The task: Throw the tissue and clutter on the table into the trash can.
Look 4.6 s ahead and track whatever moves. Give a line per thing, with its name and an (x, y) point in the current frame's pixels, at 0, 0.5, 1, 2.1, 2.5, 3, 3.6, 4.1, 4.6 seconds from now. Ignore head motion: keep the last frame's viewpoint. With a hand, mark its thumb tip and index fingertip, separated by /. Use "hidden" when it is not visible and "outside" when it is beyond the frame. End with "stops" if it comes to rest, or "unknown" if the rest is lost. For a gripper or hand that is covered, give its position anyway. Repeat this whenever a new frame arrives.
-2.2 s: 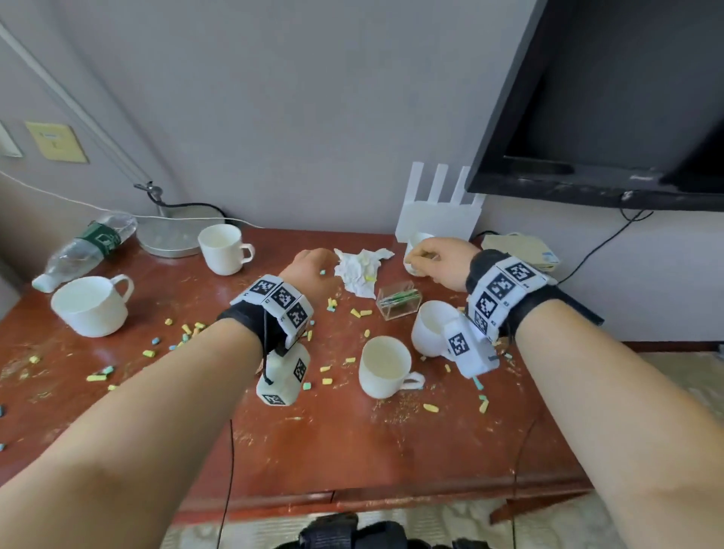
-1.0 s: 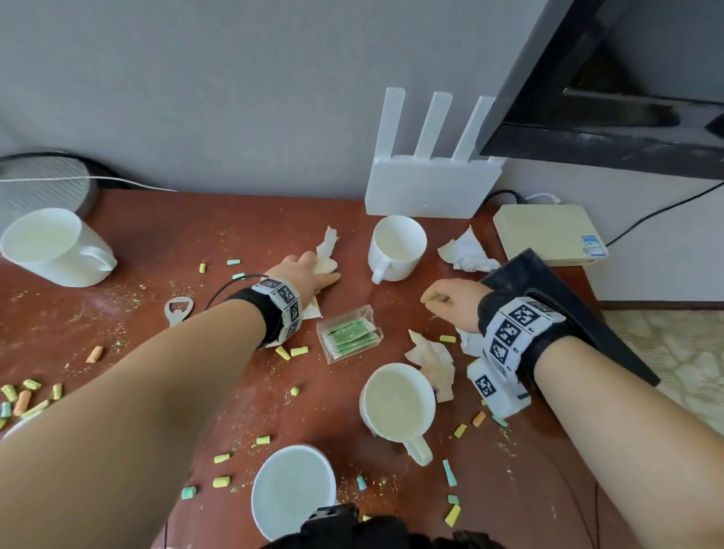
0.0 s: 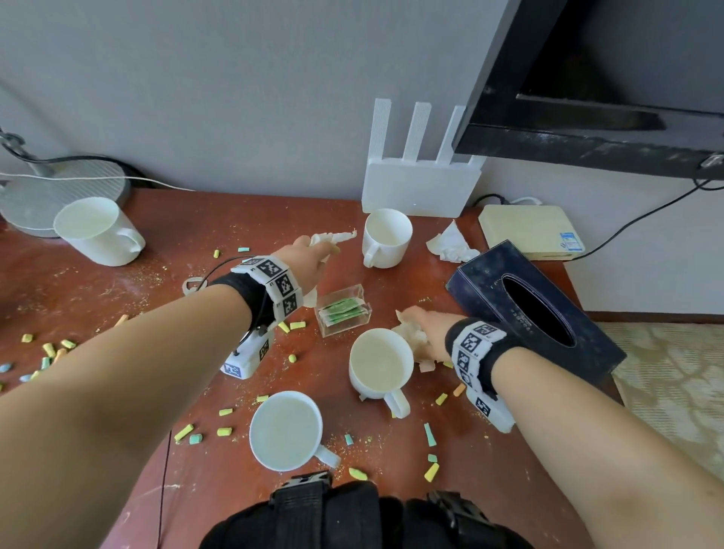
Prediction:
large crumpled white tissue: (325, 242) (317, 224) (309, 216) outside hidden hidden hidden outside outside
crumpled beige tissue: (414, 341) hidden hidden outside hidden hidden outside hidden hidden
crumpled white tissue: (451, 245) (441, 253) (440, 235) outside hidden hidden outside outside outside
left hand: (323, 255)/(336, 244) (314, 237)/(327, 226) (309, 227)/(322, 216) outside unknown
right hand: (412, 349)/(405, 320) (436, 252)/(443, 238) (434, 231)/(447, 225) outside unknown

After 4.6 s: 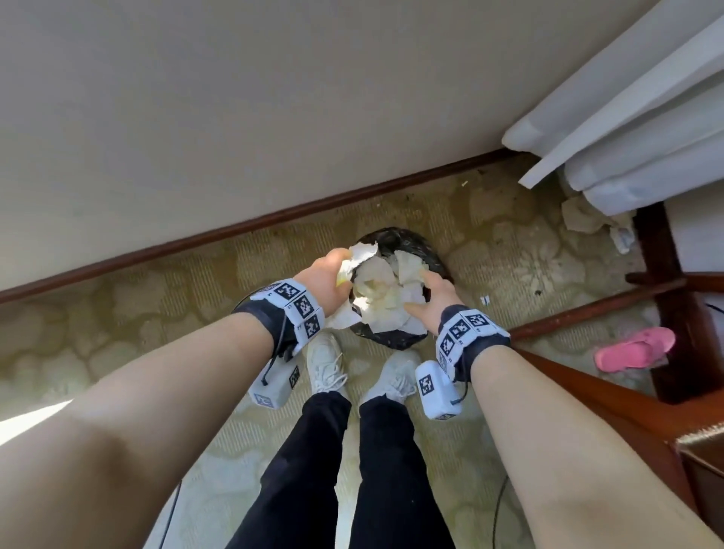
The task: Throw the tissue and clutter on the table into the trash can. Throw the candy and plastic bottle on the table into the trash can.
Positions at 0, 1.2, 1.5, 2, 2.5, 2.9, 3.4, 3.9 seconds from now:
large crumpled white tissue: (352, 268) (420, 339) hidden hidden hidden hidden hidden hidden
left hand: (347, 280)/(348, 251) (455, 268)/(446, 213) outside outside outside outside outside outside
right hand: (403, 305)/(418, 274) (507, 323)/(509, 288) outside outside outside outside outside outside

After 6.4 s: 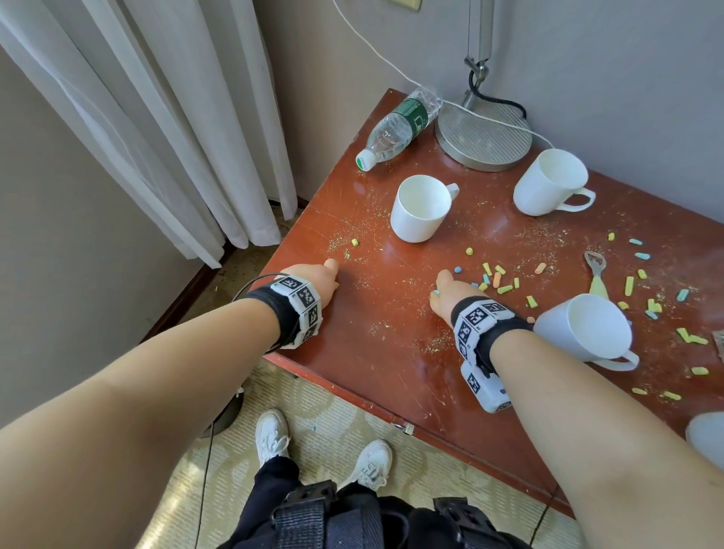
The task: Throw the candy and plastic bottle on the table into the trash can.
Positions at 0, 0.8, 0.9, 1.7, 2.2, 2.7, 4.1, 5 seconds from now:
small bunch of yellow and blue candies: hidden (316, 332) (321, 335) (328, 303) (334, 281) (307, 276) hidden (134, 389)
small bunch of yellow and green candies: (437, 292) (439, 283) (443, 279) hidden hidden hidden (125, 388) (139, 383)
left hand: (332, 279)/(324, 267) (315, 334)/(306, 321) (312, 338)/(311, 319) (349, 324)/(353, 305) (336, 272)/(335, 277) (319, 263)/(317, 274) (35, 402)/(33, 414) (114, 376)/(121, 379)
right hand: (439, 294)/(445, 287) (437, 290)/(442, 281) (443, 286)/(442, 281) (472, 264)/(466, 271) (435, 263)/(433, 267) (364, 243)/(366, 240) (130, 380)/(119, 386) (174, 355)/(181, 367)

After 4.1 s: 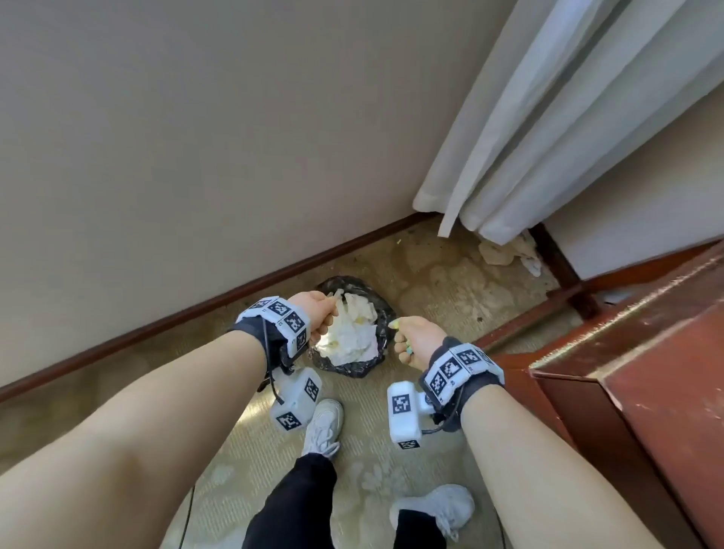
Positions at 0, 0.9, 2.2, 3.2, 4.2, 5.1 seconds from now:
small bunch of yellow and green candies: (399, 337) (358, 312) hidden hidden hidden hidden
left hand: (332, 299)/(336, 315) (347, 294)/(342, 295) outside outside outside outside
right hand: (398, 327)/(392, 329) (406, 312)/(396, 321) outside outside outside outside

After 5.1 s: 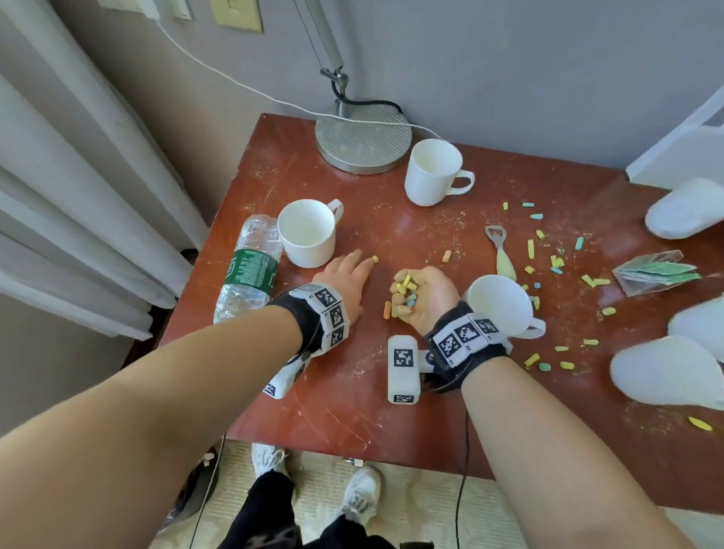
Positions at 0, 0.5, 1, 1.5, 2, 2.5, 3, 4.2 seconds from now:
handful of multicolored candies: (405, 291) (385, 305) hidden hidden hidden hidden (402, 308) (360, 319)
yellow candy piece: (374, 259) (360, 276) (344, 294) (328, 313) (335, 318) (336, 313) (338, 307) hidden
left hand: (359, 306)/(370, 254) (348, 297)/(365, 280) (336, 296)/(336, 294) (325, 311)/(326, 309) (336, 318)/(336, 317) (335, 327)/(335, 327) (338, 309)/(339, 308) (253, 318)/(214, 263)
right hand: (408, 280)/(400, 280) (382, 307)/(392, 302) (385, 315)/(384, 301) (393, 300)/(392, 297) (404, 309)/(403, 313) (391, 339)/(394, 320) (388, 313)/(387, 310) (346, 305)/(339, 314)

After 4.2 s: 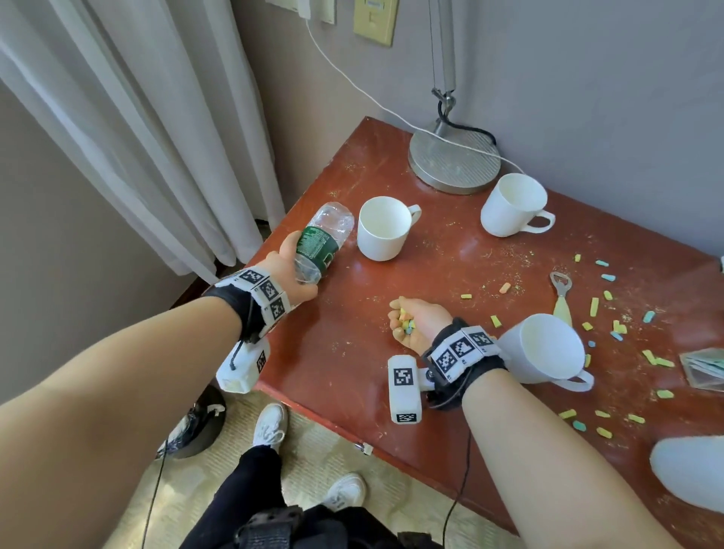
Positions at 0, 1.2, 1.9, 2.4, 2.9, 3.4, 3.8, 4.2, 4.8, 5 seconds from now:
plastic bottle with green label: (318, 245) (68, 421) (101, 410) outside hidden hidden hidden hidden hidden hidden
handful of multicolored candies: (405, 321) (157, 403) (171, 402) (171, 402) hidden hidden hidden hidden hidden hidden
a few yellow candies: (579, 423) (579, 423) (579, 423) (579, 423) (579, 423) (579, 423) (571, 412) (569, 396) (575, 381) (577, 376)
left hand: (316, 287)/(298, 230) (56, 452)/(56, 416) (91, 426)/(91, 405) outside/(14, 288) (282, 350)/(305, 315) (448, 328)/(467, 301) (477, 329)/(501, 292) (500, 344)/(514, 318) (484, 318)/(486, 314) (482, 308)/(482, 308)
right hand: (399, 303)/(392, 308) (127, 391)/(114, 395) (137, 401)/(150, 410) (45, 335)/(62, 337) (330, 397)/(350, 389) (581, 436)/(605, 419) (559, 410)/(575, 391) (565, 390)/(569, 371) (582, 385)/(580, 363) (580, 379)/(586, 371)

